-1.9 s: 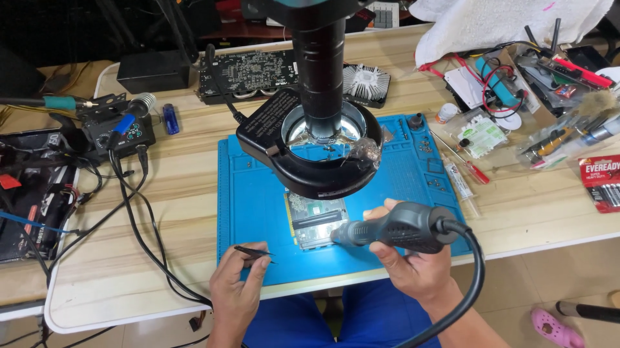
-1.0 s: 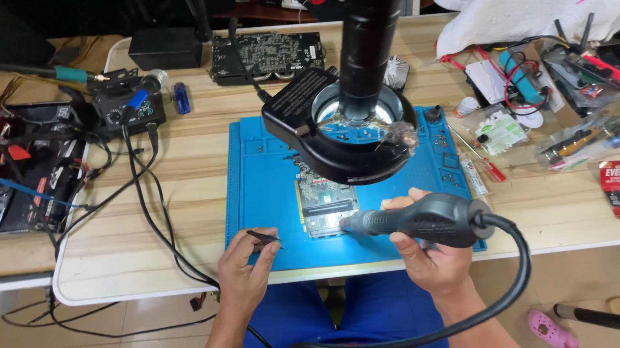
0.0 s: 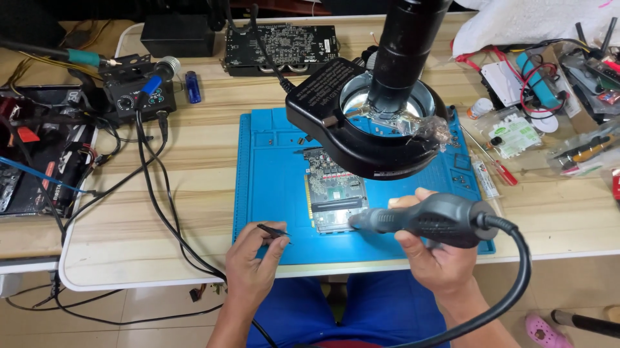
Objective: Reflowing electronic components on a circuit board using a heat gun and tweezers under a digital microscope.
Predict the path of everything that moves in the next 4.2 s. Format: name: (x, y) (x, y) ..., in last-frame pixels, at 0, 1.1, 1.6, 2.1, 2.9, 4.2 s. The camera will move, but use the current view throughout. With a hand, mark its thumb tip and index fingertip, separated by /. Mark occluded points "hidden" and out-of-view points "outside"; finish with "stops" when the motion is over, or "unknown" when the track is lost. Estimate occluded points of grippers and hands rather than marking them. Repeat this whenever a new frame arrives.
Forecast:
right hand: (401, 235)/(413, 202) (382, 235)/(397, 196) (397, 234)/(412, 201) (391, 228)/(403, 197) (399, 233)/(421, 192) (386, 238)/(403, 202)

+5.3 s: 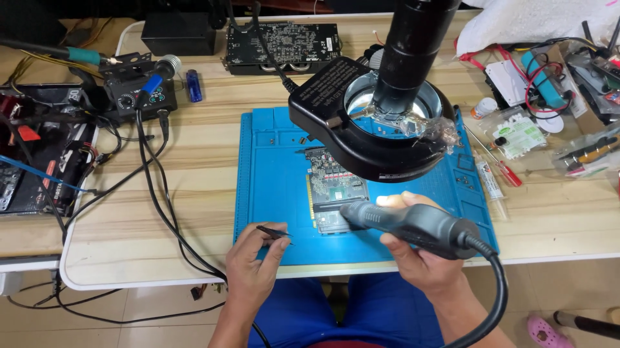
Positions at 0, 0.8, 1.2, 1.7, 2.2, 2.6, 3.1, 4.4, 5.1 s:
right hand: (388, 240)/(408, 198) (396, 240)/(419, 196) (400, 240)/(421, 198) (401, 239)/(421, 200) (404, 236)/(418, 204) (404, 237)/(423, 198) (406, 237)/(412, 209) (396, 234)/(420, 191) (397, 236)/(395, 210)

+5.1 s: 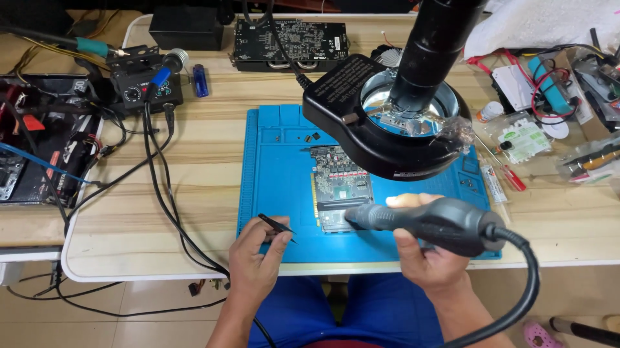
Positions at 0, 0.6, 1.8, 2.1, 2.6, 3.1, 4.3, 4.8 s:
black tweezers: (277, 226) (279, 227) (280, 227) (281, 227) (274, 229) (276, 229) (288, 176) (314, 193)
left hand: (287, 234)/(288, 224) (288, 236)/(289, 224) (290, 237)/(291, 225) (290, 237)/(291, 225) (285, 237)/(285, 222) (284, 235)/(287, 226) (295, 177)/(295, 170) (322, 199)/(319, 187)
right hand: (401, 235)/(399, 210) (414, 233)/(445, 196) (401, 229)/(423, 194) (406, 231)/(438, 193) (400, 237)/(424, 199) (398, 238)/(429, 197) (414, 235)/(441, 192) (411, 229)/(438, 186)

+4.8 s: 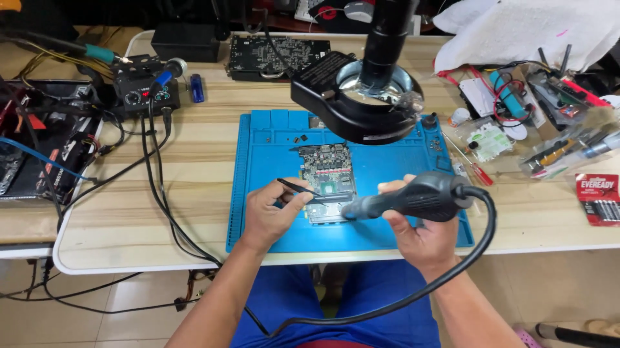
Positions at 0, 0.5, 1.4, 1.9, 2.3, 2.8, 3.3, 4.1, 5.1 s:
black tweezers: (301, 189) (306, 194) hidden hidden hidden (227, 296) (284, 196) stops
left hand: (309, 195)/(306, 184) (316, 191)/(309, 194) (280, 209)/(287, 209) unknown
right hand: (388, 212)/(409, 173) (391, 210)/(412, 173) (400, 221)/(421, 182) (394, 219)/(417, 185) (393, 220)/(415, 185) (391, 219)/(410, 185) (389, 217)/(409, 177) (391, 219)/(411, 181) (392, 216)/(411, 176)

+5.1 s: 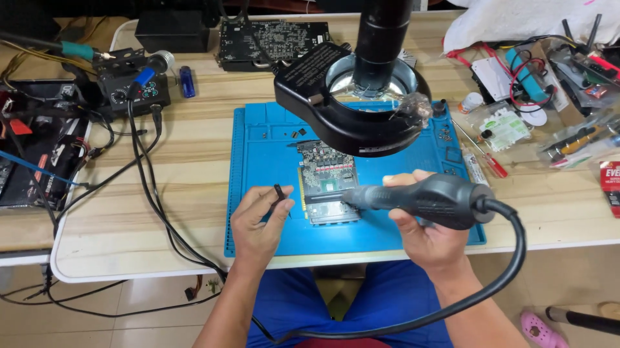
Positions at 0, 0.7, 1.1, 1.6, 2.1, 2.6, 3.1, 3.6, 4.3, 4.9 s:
right hand: (396, 215)/(416, 171) (392, 218)/(411, 175) (394, 213)/(413, 173) (391, 216)/(391, 192) (390, 216)/(392, 190) (389, 214)/(386, 189) (397, 210)/(413, 168) (387, 220)/(405, 176) (383, 222)/(402, 178) (390, 218)/(410, 176)

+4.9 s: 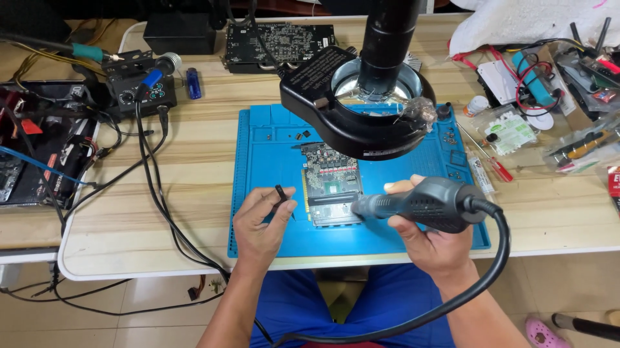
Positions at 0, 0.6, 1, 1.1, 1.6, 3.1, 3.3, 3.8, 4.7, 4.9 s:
black tweezers: (284, 197) (283, 196) (284, 201) (286, 203) (291, 213) (305, 241) (299, 239) (276, 212) (268, 183) (266, 182)
left hand: (290, 201)/(291, 186) (291, 201)/(290, 187) (290, 202)/(292, 191) (291, 202)/(294, 192) (293, 213)/(296, 214) (299, 247)/(304, 235) (298, 247)/(298, 245) (281, 211)/(287, 197) (277, 182)/(280, 184) (278, 182)/(280, 185)

